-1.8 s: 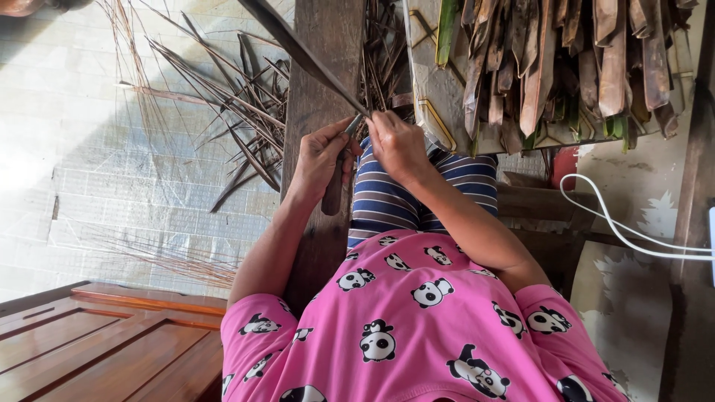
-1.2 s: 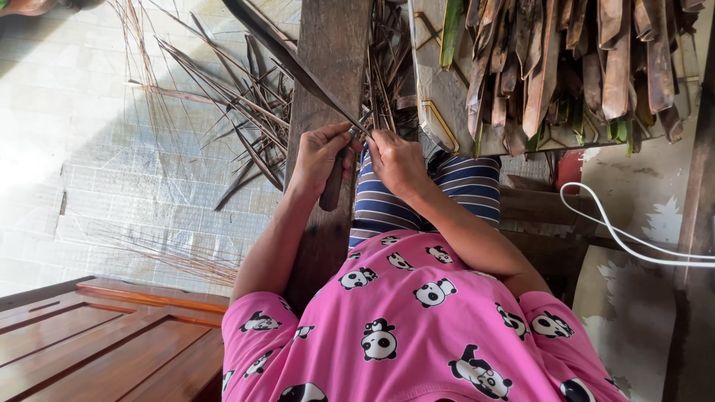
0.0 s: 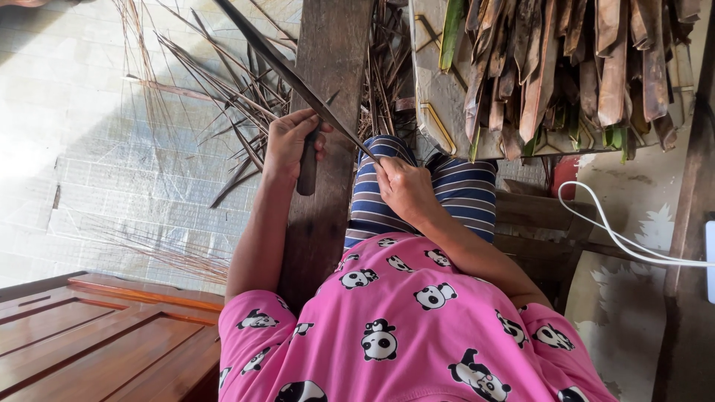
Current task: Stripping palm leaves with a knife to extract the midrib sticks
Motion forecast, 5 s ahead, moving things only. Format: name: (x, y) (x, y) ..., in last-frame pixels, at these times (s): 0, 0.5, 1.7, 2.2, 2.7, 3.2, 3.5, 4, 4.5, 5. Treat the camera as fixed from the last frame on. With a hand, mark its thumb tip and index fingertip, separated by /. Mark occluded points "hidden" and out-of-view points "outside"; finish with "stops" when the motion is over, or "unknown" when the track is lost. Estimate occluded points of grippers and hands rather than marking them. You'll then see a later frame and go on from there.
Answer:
small knife with dark handle: (311, 145) (295, 140) (178, 78) (124, 60) (53, 45) (40, 49) (174, 107) (281, 156) (277, 151) (252, 159)
dried palm leaf with midrib: (288, 76) (281, 84) (287, 116) (287, 126) (287, 144) (327, 157) (304, 144) (257, 82) (214, 74) (125, 90)
left hand: (314, 117)/(320, 112) (296, 113)/(301, 107) (179, 49)/(184, 52) (119, 28)/(123, 31) (45, 14)/outside (9, 6)/(18, 7) (178, 69)/(177, 75) (301, 131)/(296, 148) (283, 128)/(285, 137) (237, 122)/(252, 130)
right hand: (376, 165)/(381, 168) (394, 188)/(396, 189) (459, 240)/(456, 232) (508, 273)/(500, 264) (538, 296)/(527, 296) (517, 286)/(512, 298) (457, 251)/(447, 261) (365, 191)/(369, 205) (309, 148)/(309, 168) (307, 120)/(304, 138)

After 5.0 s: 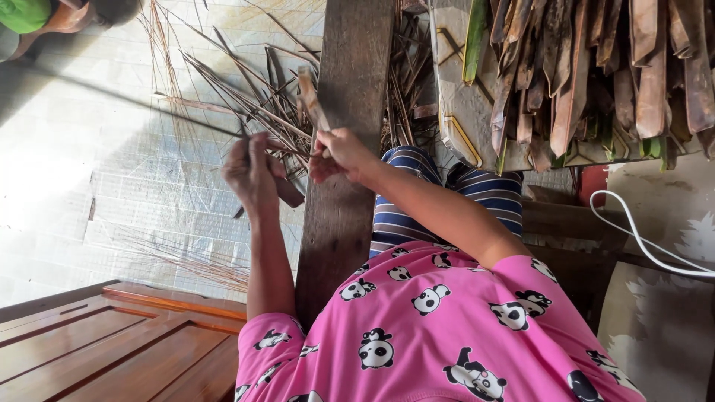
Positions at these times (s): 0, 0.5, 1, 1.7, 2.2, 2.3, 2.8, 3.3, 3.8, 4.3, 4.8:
small knife with dark handle: (266, 168) (205, 174) (261, 170) (282, 169) (290, 171) (290, 169) (241, 166) (256, 167) (263, 169) (274, 168) (275, 168)
dried palm leaf with midrib: (151, 106) (110, 135) (182, 89) (205, 93) (217, 98) (217, 96) (138, 133) (151, 124) (157, 123) (172, 113) (172, 116)
torn brown leaf strip: (313, 103) (299, 79) (292, 109) (318, 178) (304, 172) (301, 171) (287, 166) (311, 126) (335, 84) hidden hidden
left hand: (252, 133)/(266, 140) (180, 146)/(190, 147) (255, 140)/(263, 143) (283, 139)/(288, 143) (293, 141)/(297, 144) (290, 140)/(295, 142) (224, 138)/(232, 139) (245, 138)/(252, 139) (255, 138)/(262, 140) (271, 139)/(278, 139) (272, 138)/(279, 139)
right hand: (319, 130)/(316, 147) (293, 101)/(299, 91) (294, 128)/(303, 141) (300, 152)/(311, 164) (307, 174)/(318, 176) (309, 178)/(317, 178) (316, 168)/(314, 164) (307, 121)/(301, 81) (323, 98)/(340, 72) (290, 51)/(290, 58) (328, 101)/(282, 64)

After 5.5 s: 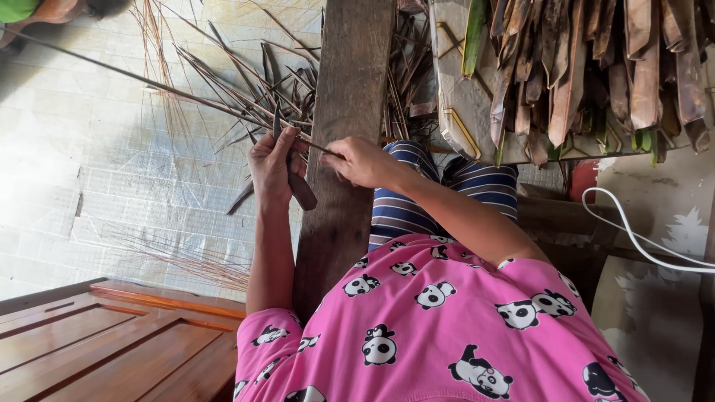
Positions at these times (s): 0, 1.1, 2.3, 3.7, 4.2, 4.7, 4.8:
small knife with dark handle: (287, 159) (318, 105) (361, 138) (368, 138) (366, 139) stops
dried palm leaf with midrib: (190, 97) (374, 122) (369, 97) (380, 80) (374, 84) stops
left hand: (288, 129)/(294, 133) (328, 73)/(329, 78) (385, 114)/(381, 121) (379, 107)/(387, 87) (377, 107)/(385, 93) (375, 108)/(381, 98) (375, 109)/(381, 99)
right hand: (321, 159)/(331, 168) (530, 304)/(540, 307) (395, 136)/(396, 132) (397, 97)/(400, 95) (396, 102)/(397, 101) (395, 104)/(396, 107) (394, 105)/(395, 108)

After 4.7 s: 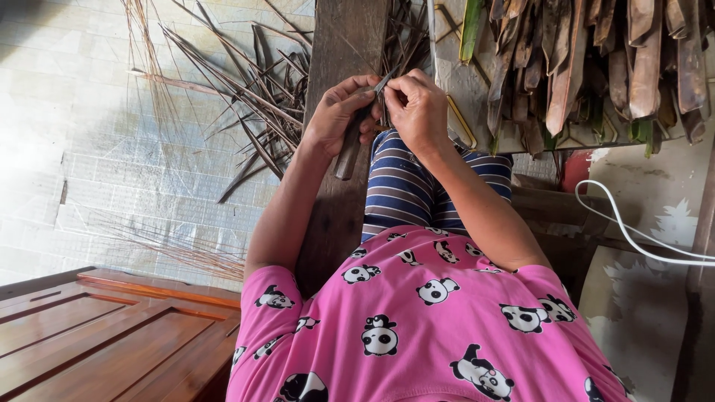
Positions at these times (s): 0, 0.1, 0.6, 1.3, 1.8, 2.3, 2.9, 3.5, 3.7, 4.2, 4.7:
small knife with dark handle: (356, 125) (355, 125) (349, 122) (299, 108) (272, 108) (347, 135) (347, 135) (324, 121) (308, 117) (319, 125) (350, 138)
dried palm leaf with midrib: (366, 69) (366, 69) (362, 68) (341, 80) (365, 69) (362, 92) (359, 94) (350, 99) (346, 102) (363, 74) (366, 101)
left hand: (370, 92)/(376, 82) (370, 93)/(376, 82) (361, 88)/(366, 78) (299, 69)/(302, 61) (266, 72)/(270, 52) (358, 109)/(370, 91) (355, 107)/(364, 95) (326, 90)/(332, 75) (305, 81)/(311, 68) (324, 98)/(332, 74) (363, 113)/(369, 99)
right hand: (391, 88)/(392, 91) (389, 89)/(391, 92) (387, 96)/(388, 96) (388, 109)/(390, 112) (386, 103)/(387, 101) (379, 107)/(378, 106) (375, 108)/(377, 108) (376, 127)/(377, 125) (379, 131)/(380, 130) (384, 116)/(385, 113) (381, 114)/(381, 112)

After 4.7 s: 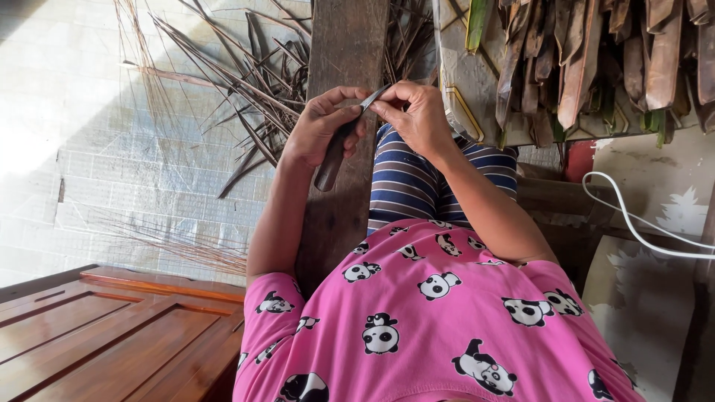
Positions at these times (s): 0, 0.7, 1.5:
small knife with dark handle: (343, 134) (282, 107) (339, 141)
dried palm leaf with midrib: (357, 95) (335, 90) (361, 107)
left hand: (355, 108)/(361, 93) (277, 64)/(281, 50) (355, 115)/(361, 103)

